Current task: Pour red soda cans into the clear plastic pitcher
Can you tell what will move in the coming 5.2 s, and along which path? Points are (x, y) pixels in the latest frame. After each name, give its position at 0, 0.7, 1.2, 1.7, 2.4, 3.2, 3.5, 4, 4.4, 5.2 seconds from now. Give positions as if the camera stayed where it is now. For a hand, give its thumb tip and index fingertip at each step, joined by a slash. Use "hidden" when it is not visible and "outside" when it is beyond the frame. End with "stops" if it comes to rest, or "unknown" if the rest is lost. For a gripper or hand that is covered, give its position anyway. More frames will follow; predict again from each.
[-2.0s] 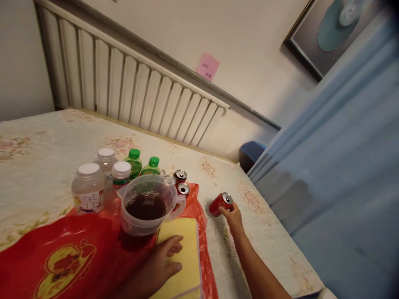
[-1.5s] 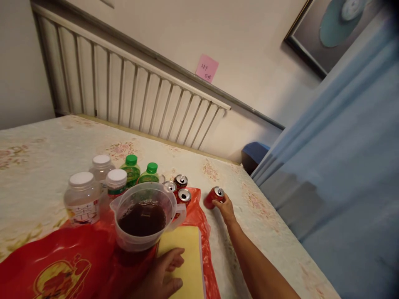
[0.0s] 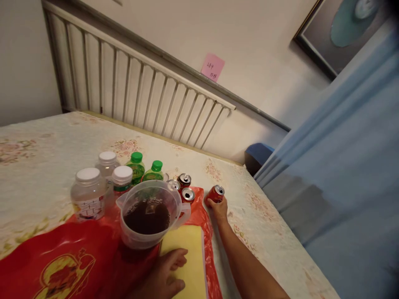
red soda can: (215, 195) (215, 193) (215, 191) (214, 190) (214, 191) (214, 200) (214, 200) (213, 200) stops
right hand: (209, 199)/(214, 196) (210, 197)/(216, 193) (208, 198)/(214, 193) (208, 198)/(214, 192) (207, 198)/(212, 193) (208, 208)/(212, 203) (208, 208)/(212, 203) (208, 209)/(213, 200) (220, 218)/(226, 212) (184, 202)/(192, 187)

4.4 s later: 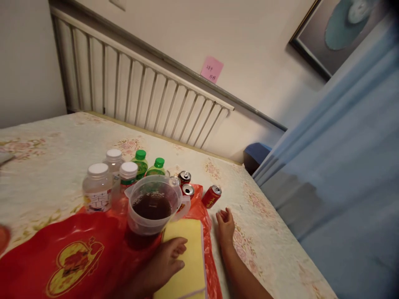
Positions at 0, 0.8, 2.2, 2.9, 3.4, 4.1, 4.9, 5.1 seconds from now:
red soda can: (186, 195) (190, 195) (196, 241) (193, 245) (193, 246) (193, 248) (192, 251) (191, 251)
left hand: (180, 265)/(188, 243) (179, 268)/(188, 245) (186, 274)/(193, 236) (184, 276)/(191, 246) stops
right hand: (218, 213)/(224, 207) (184, 197)/(191, 184) (202, 246)/(209, 219) (196, 253)/(203, 223) (197, 254)/(202, 225) (195, 260)/(201, 224) (192, 263)/(199, 226) (191, 263)/(198, 226)

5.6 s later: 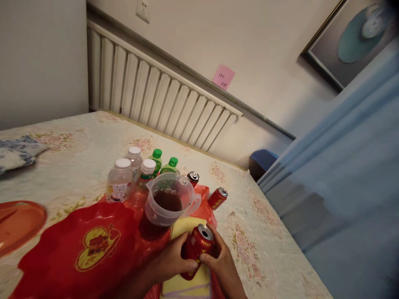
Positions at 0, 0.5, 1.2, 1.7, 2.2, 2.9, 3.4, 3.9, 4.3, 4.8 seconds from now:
red soda can: (197, 248) (192, 251) (198, 246) (201, 244) (198, 242) (199, 244) (201, 244) (208, 272) outside outside
left hand: (194, 266)/(200, 242) (192, 263)/(195, 234) (204, 252)/(197, 234) (207, 246)/(201, 234) (201, 246)/(197, 233) (204, 247)/(198, 234) (205, 249)/(199, 234) (214, 285)/(206, 250) outside/(192, 284) outside/(168, 296)
right hand: (200, 255)/(206, 224) (220, 250)/(211, 239) (224, 275)/(218, 256) (233, 275)/(227, 261) (234, 279)/(227, 265) (238, 280)/(227, 269) (235, 277)/(227, 266) (244, 274)/(232, 267) (222, 223)/(215, 219) (198, 194)/(194, 210)

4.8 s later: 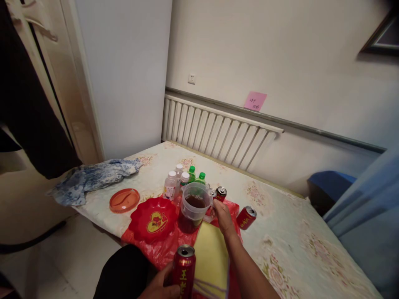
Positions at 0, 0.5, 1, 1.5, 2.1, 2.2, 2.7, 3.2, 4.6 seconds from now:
red soda can: (183, 272) (176, 268) (180, 274) (197, 277) (210, 278) (210, 279) (213, 280) stops
clear plastic pitcher: (194, 207) (194, 206) (216, 210) (261, 274) outside outside outside outside outside
left hand: (179, 288)/(187, 259) (172, 286)/(183, 254) (179, 295)/(187, 256) outside/(198, 255) outside/(206, 259) outside/(206, 259) outside/(211, 262) outside/(211, 263) outside/(210, 264)
right hand: (215, 199)/(212, 212) (213, 196)/(216, 207) (242, 196)/(248, 212) (296, 247)/(316, 280) (328, 293)/outside (325, 294)/outside (314, 295)/outside (310, 294)/outside (299, 288)/outside

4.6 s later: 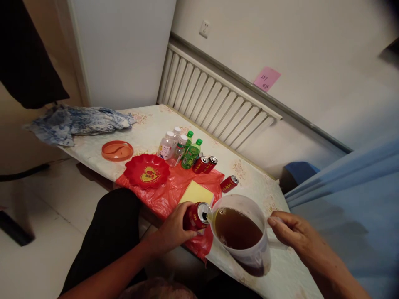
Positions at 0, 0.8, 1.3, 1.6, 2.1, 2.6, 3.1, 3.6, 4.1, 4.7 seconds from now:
right hand: (266, 217)/(284, 234) (265, 218)/(284, 235) (264, 219)/(286, 235) (264, 219)/(285, 236) (263, 220)/(285, 237) (262, 220)/(285, 235) (264, 219)/(284, 236) (262, 219)/(281, 235) (260, 218)/(279, 234) (258, 220)/(275, 238)

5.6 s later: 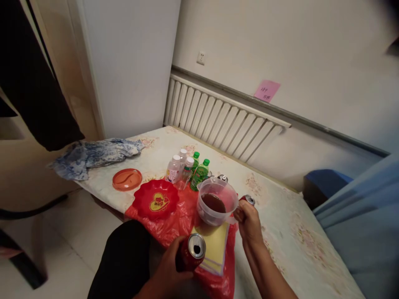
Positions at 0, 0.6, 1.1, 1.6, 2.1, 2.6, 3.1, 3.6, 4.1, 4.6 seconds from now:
red soda can: (191, 252) (187, 245) (196, 238) (222, 245) (240, 255) (267, 232) (263, 214) (258, 211) stops
clear plastic pitcher: (215, 206) (196, 191) stops
left hand: (187, 274)/(189, 238) (186, 264)/(186, 232) (195, 256)/(195, 227) (222, 263)/(222, 233) (229, 262)/(231, 238) (212, 233)/(214, 222) stops
right hand: (240, 202)/(244, 215) (217, 189)/(219, 199) (225, 211)/(224, 207) (228, 259)/(228, 232) (243, 267)/(242, 242) (267, 235)/(269, 226) (262, 215)/(266, 209) (256, 213)/(262, 206) (254, 218)/(258, 211) (253, 217)/(257, 210)

